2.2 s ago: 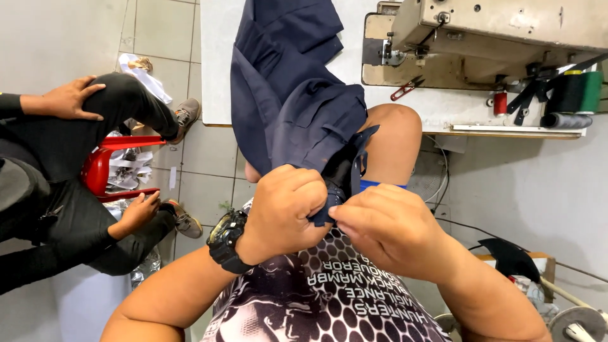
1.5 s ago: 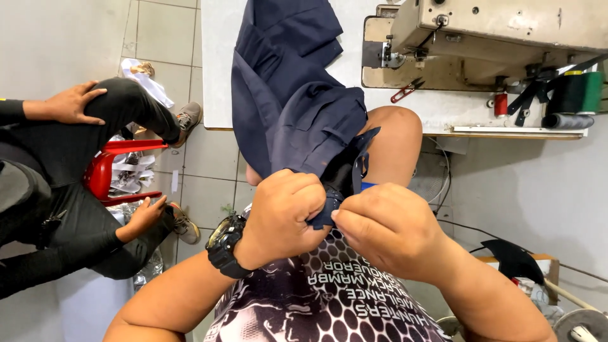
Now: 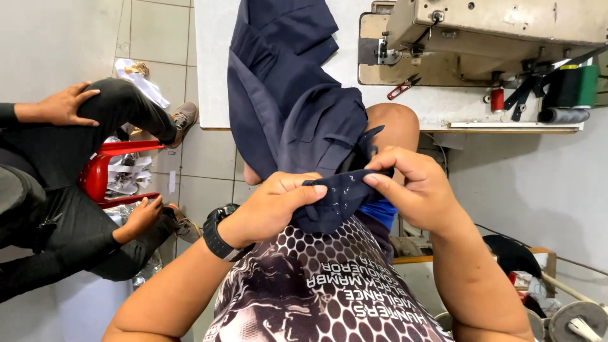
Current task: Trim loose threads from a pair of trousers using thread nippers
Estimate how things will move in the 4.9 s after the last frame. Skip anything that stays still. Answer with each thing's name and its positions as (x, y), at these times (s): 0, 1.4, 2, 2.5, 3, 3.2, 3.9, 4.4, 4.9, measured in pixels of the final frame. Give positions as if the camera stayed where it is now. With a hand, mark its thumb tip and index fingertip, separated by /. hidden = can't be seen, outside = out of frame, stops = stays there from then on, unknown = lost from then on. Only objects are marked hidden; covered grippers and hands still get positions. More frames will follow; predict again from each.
left hand: (324, 188)/(326, 209) (325, 187)/(345, 181) (319, 195)/(327, 189) (333, 213)/(320, 218) (332, 205)/(318, 219) (329, 206)/(318, 218) (330, 202)/(317, 214) (333, 201)/(319, 216) (343, 209)/(337, 200)
right hand: (368, 178)/(369, 172) (353, 184)/(355, 179) (347, 184)/(360, 181) (357, 211)/(354, 198) (352, 203)/(346, 197) (352, 203)/(348, 196) (384, 193)/(382, 193) (351, 216)/(355, 214) (360, 203)/(359, 204)

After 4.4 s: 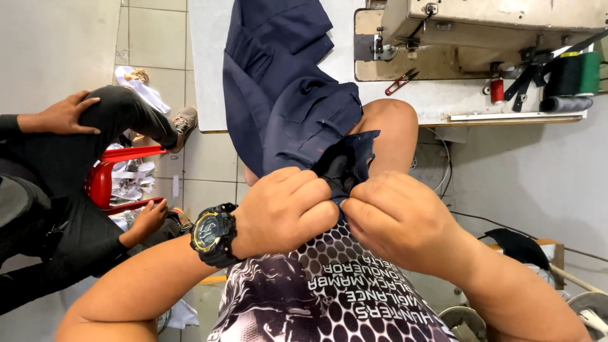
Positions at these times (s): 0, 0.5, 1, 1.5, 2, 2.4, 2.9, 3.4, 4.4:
left hand: (329, 198)/(315, 214) (340, 205)/(334, 197) (319, 178)/(329, 190) (319, 169)/(326, 187) (324, 176)/(337, 188) (315, 170)/(328, 176) (316, 170)/(329, 174) (317, 168)/(329, 175) (324, 171)/(326, 183)
right hand: (348, 212)/(352, 210) (357, 199)/(356, 200) (345, 192)/(348, 188) (370, 185)/(373, 195) (345, 181)/(345, 181) (352, 188)/(351, 187) (338, 201)/(342, 205) (340, 190)/(341, 192) (357, 173)/(354, 169)

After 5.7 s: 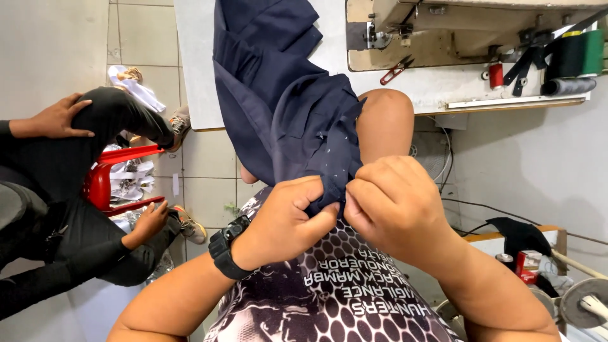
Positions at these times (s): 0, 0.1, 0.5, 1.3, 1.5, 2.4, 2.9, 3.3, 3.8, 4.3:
navy blue trousers: (287, 105) (286, 105) (287, 105) (286, 107) (285, 106) (275, 100) stops
left hand: (332, 203)/(331, 207) (330, 202)/(327, 208) (330, 202)/(329, 210) (325, 206)/(330, 202) (300, 181)/(307, 165) (308, 156)/(294, 169) (307, 155)/(288, 177) (313, 157)/(292, 180) (303, 159)/(294, 181) (312, 166)/(298, 183)
right hand: (347, 185)/(353, 188) (369, 181)/(371, 182) (352, 185)/(354, 193) (356, 173)/(354, 146) (343, 170)/(345, 155) (317, 170)/(314, 165) (330, 171)/(330, 174) (333, 186)/(335, 189) (316, 184)/(317, 183) (335, 181)/(336, 183)

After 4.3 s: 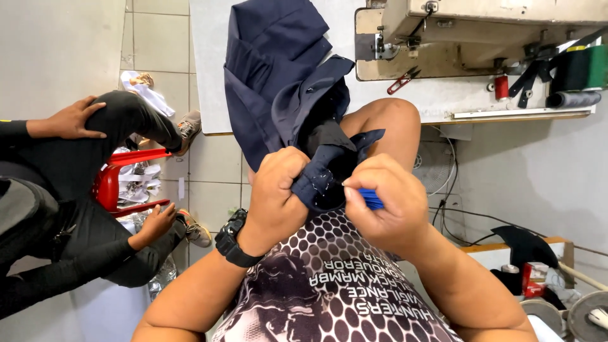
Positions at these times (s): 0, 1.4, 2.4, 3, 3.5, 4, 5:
navy blue trousers: (289, 108) (290, 102) (289, 93) stops
left hand: (322, 169)/(308, 186) (308, 166)/(310, 160) (324, 181)/(326, 167) (327, 173)/(330, 157) (327, 182)/(328, 172) (332, 188)/(334, 176) (317, 184)/(319, 173)
right hand: (344, 184)/(346, 186) (325, 195)/(324, 181) (338, 170)/(337, 177) (363, 169)/(364, 160) (339, 179)/(340, 180) stops

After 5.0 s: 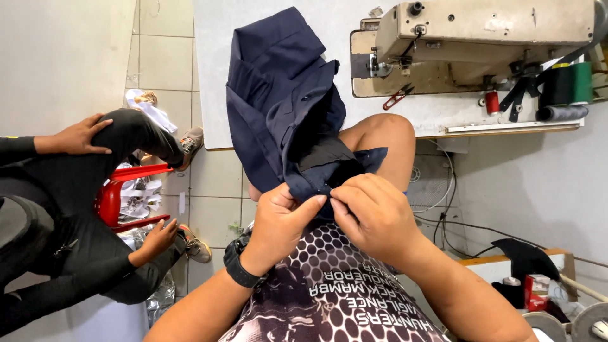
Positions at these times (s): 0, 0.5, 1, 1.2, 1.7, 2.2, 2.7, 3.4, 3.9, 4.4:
left hand: (316, 198)/(318, 188) (303, 195)/(307, 180) (286, 186)/(288, 161) (303, 197)/(305, 175) (321, 196)/(321, 190) (325, 195)/(326, 193) (325, 195)/(330, 196) (317, 187)/(329, 192) (327, 195)/(343, 186) (316, 188)/(315, 179)
right hand: (334, 195)/(335, 197) (350, 172)/(352, 162) (378, 153)/(371, 153) (410, 136)/(405, 140) (333, 188)/(333, 188) (332, 192)/(339, 192) (340, 186)/(342, 187) (337, 191)/(340, 189) (342, 180)/(342, 186) (331, 196)/(327, 188)

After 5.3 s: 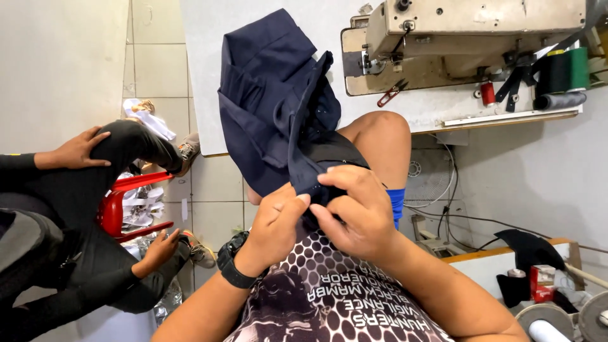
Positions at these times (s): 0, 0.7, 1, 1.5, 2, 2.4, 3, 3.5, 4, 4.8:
navy blue trousers: (283, 116) (282, 117) (282, 117) (282, 118) (282, 119) (281, 118) (281, 118) (280, 121) (278, 117) (333, 111)
left hand: (300, 195)/(316, 205) (308, 199)/(323, 208) (308, 200)/(323, 207) (309, 201)/(327, 207) (308, 197)/(321, 211) (306, 186)/(315, 199) (310, 179)/(319, 194) (304, 179)/(318, 186) (311, 199)/(317, 151) (204, 108)/(201, 123)
right hand: (315, 199)/(325, 202) (326, 190)/(330, 190) (330, 190)/(332, 192) (327, 195)/(331, 191) (324, 194)/(326, 191) (317, 199)/(319, 193) (331, 195)/(332, 197) (325, 208)/(329, 211) (327, 193)/(328, 191) (468, 73)/(462, 85)

